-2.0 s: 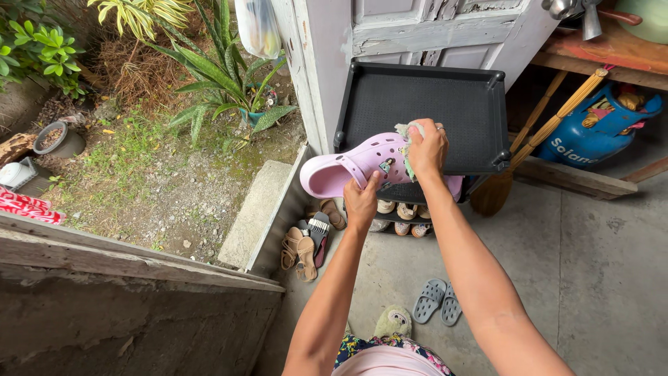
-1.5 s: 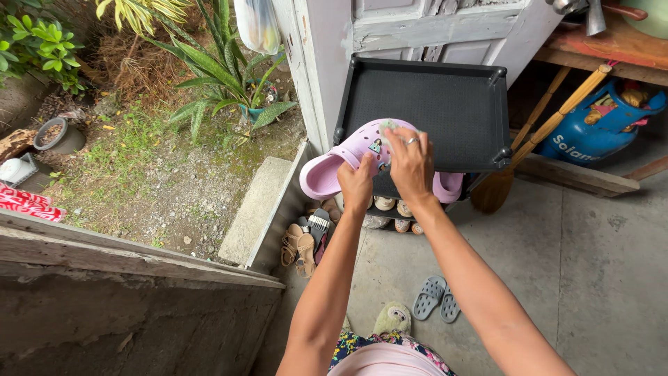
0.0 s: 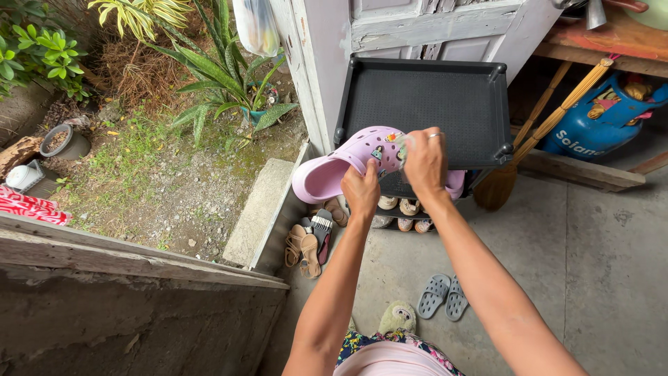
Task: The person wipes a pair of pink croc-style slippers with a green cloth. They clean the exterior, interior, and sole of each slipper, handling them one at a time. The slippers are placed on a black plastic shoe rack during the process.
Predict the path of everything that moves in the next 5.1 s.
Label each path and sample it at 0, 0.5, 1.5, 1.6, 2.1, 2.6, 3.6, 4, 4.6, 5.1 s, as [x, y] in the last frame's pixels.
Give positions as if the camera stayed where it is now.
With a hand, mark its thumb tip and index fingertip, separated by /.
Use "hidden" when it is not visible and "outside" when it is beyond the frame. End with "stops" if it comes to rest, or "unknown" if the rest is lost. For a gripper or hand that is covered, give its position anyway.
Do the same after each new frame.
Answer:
pink croc slipper with charms: [352, 162] [369, 159] [365, 140] [366, 139] [374, 149] [374, 149] [374, 159] [368, 156] [370, 146] [378, 150]
pale green cloth: [404, 150] [411, 150] [400, 156] [398, 152] [386, 155] [389, 131] [382, 147] [384, 167] [387, 168] [395, 155]
left hand: [372, 159]/[371, 163] [381, 168]/[374, 168] [377, 147]/[372, 136] [376, 149]/[368, 137] [371, 155]/[370, 150] [370, 161]/[370, 146] [358, 152]/[359, 150] [350, 149]/[352, 151] [349, 146]/[352, 145] [358, 160]/[357, 129]
right hand: [408, 141]/[411, 138] [415, 139]/[417, 134] [393, 156]/[407, 148] [388, 156]/[402, 146] [391, 152]/[394, 150] [393, 124]/[396, 122] [392, 160]/[385, 143] [403, 184]/[389, 162] [399, 181]/[396, 163] [396, 158]/[405, 141]

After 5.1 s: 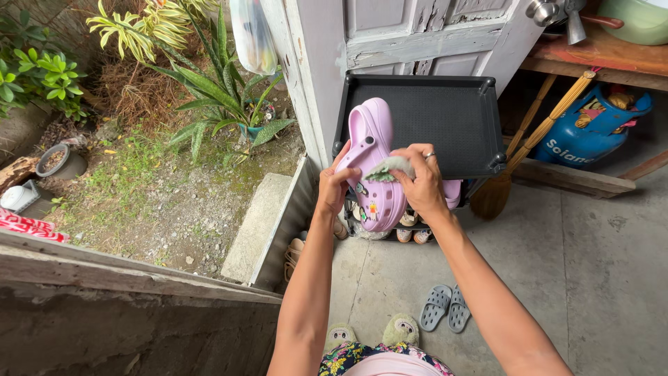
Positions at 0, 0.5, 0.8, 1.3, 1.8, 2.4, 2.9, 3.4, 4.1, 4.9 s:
pink croc slipper with charms: [374, 163] [386, 176] [387, 183] [388, 197] [378, 198] [360, 178] [385, 194] [379, 194] [385, 195] [389, 189]
pale green cloth: [390, 168] [398, 148] [401, 142] [406, 128] [402, 140] [393, 143] [402, 131] [382, 167] [392, 158] [410, 128]
left hand: [354, 173]/[352, 144] [376, 181]/[374, 175] [377, 190]/[367, 193] [380, 204]/[363, 206] [380, 205]/[368, 203] [396, 173]/[391, 166] [382, 168]/[379, 160] [370, 157]/[373, 152] [382, 159]/[386, 146] [397, 166]/[398, 156]
right hand: [391, 170]/[399, 154] [398, 147]/[411, 138] [402, 141]/[414, 132] [406, 129]/[417, 117] [399, 156]/[406, 131] [396, 157]/[410, 129] [412, 123]/[415, 118] [381, 185]/[383, 163] [388, 167]/[393, 149] [407, 131]/[415, 121]

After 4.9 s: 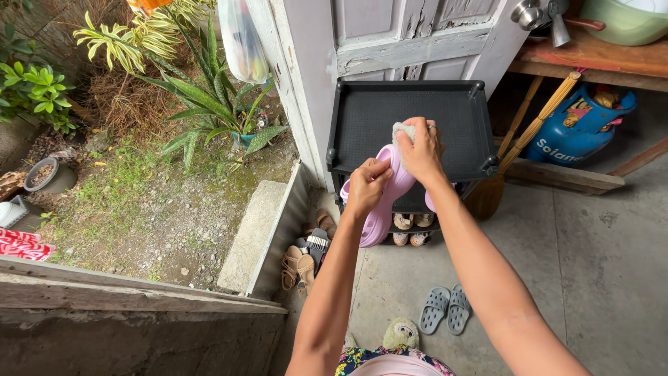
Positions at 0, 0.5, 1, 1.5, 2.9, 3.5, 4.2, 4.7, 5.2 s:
pink croc slipper with charms: [384, 193] [391, 199] [391, 197] [379, 197] [372, 201] [380, 189] [368, 184] [353, 151] [348, 147]
pale green cloth: [403, 132] [402, 157] [400, 156] [386, 154] [386, 166] [404, 157] [390, 163] [374, 154] [359, 170]
left hand: [391, 170]/[391, 160] [392, 185]/[398, 172] [387, 179]/[394, 168] [377, 172]/[376, 162] [380, 179]/[380, 169] [382, 181]/[390, 165] [369, 161]/[369, 167] [358, 147]/[350, 147] [349, 170]/[348, 171]
right hand: [400, 135]/[408, 125] [398, 152]/[394, 159] [402, 150]/[400, 153] [383, 152]/[388, 146] [386, 167]/[386, 158] [398, 146]/[392, 144] [373, 181]/[389, 150] [381, 144]/[373, 138] [357, 163]/[360, 154]

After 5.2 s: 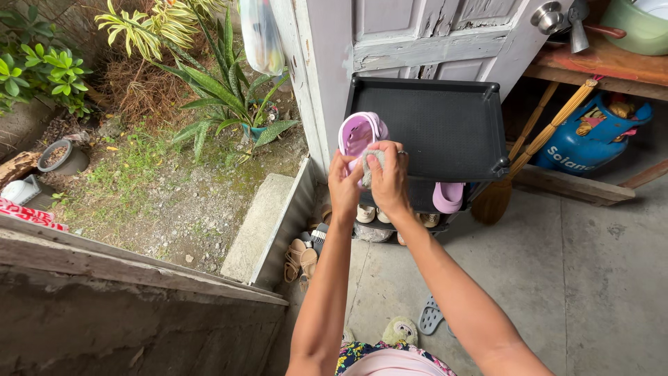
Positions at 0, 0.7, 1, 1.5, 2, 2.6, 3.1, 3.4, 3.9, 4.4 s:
pink croc slipper with charms: [362, 141] [373, 158] [376, 161] [378, 162] [382, 159] [397, 155] [407, 144] [414, 143] [417, 156] [422, 156]
pale green cloth: [372, 164] [380, 178] [383, 177] [388, 162] [412, 142] [415, 145] [400, 156] [395, 166] [402, 168] [427, 144]
left hand: [362, 164]/[360, 165] [360, 187]/[355, 191] [358, 190]/[352, 195] [350, 193]/[344, 199] [350, 188]/[346, 196] [365, 176]/[360, 186] [367, 160]/[365, 173] [368, 165]/[369, 175] [379, 177]/[373, 181] [386, 174]/[381, 176]
right hand: [370, 157]/[374, 148] [375, 169]/[378, 163] [378, 164]/[382, 159] [387, 152]/[390, 146] [412, 127]/[418, 122] [412, 140]/[414, 134] [397, 154]/[397, 149] [389, 168]/[392, 162] [398, 164]/[403, 160] [425, 144]/[431, 139]

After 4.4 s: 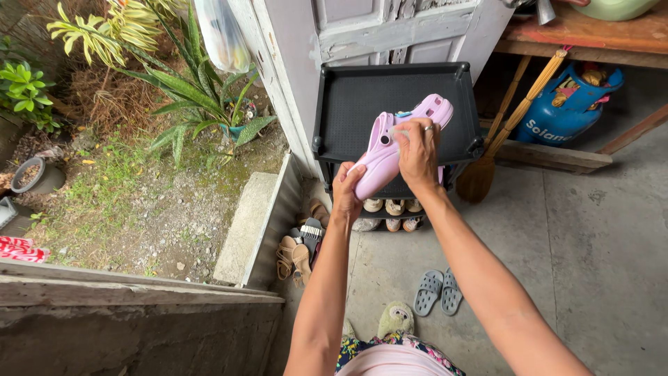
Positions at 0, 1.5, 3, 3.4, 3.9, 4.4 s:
pink croc slipper with charms: [395, 144] [380, 163] [375, 171] [380, 148] [372, 136] [373, 145]
pale green cloth: [397, 133] [402, 123] [381, 127] [357, 138] [370, 169] [360, 168]
left hand: [361, 166]/[356, 168] [373, 179]/[357, 176] [343, 133]/[375, 140] [321, 131]/[372, 136] [309, 131]/[354, 129] [358, 141]/[358, 142]
right hand: [395, 132]/[400, 127] [382, 132]/[408, 115] [373, 129]/[377, 122] [358, 154]/[354, 146] [366, 179]/[367, 172] [362, 179]/[362, 172]

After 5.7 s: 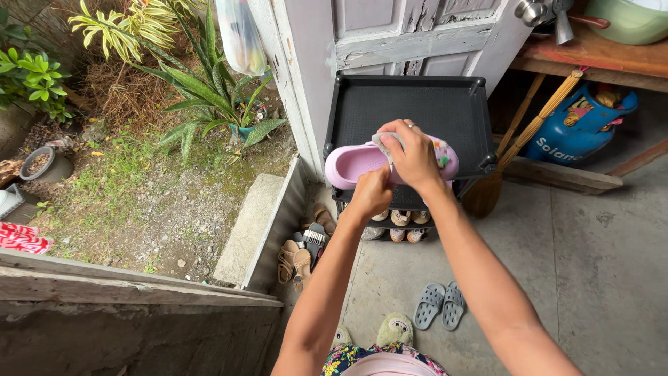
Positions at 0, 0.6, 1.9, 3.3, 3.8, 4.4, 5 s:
pink croc slipper with charms: [384, 164] [385, 165] [403, 148] [399, 176] [384, 175] [373, 173] [362, 168]
pale green cloth: [386, 144] [382, 142] [395, 148] [446, 127] [438, 140] [429, 154] [418, 167]
left hand: [390, 182]/[391, 175] [384, 197]/[400, 179] [365, 145]/[379, 150] [388, 179]/[387, 175] [380, 186]/[380, 182] [373, 179]/[367, 164] [360, 169]/[356, 158]
right hand: [385, 137]/[385, 132] [377, 138]/[378, 134] [385, 172]/[384, 166] [442, 128]/[448, 122] [439, 136]/[439, 133] [418, 171]/[419, 142] [404, 175]/[411, 152]

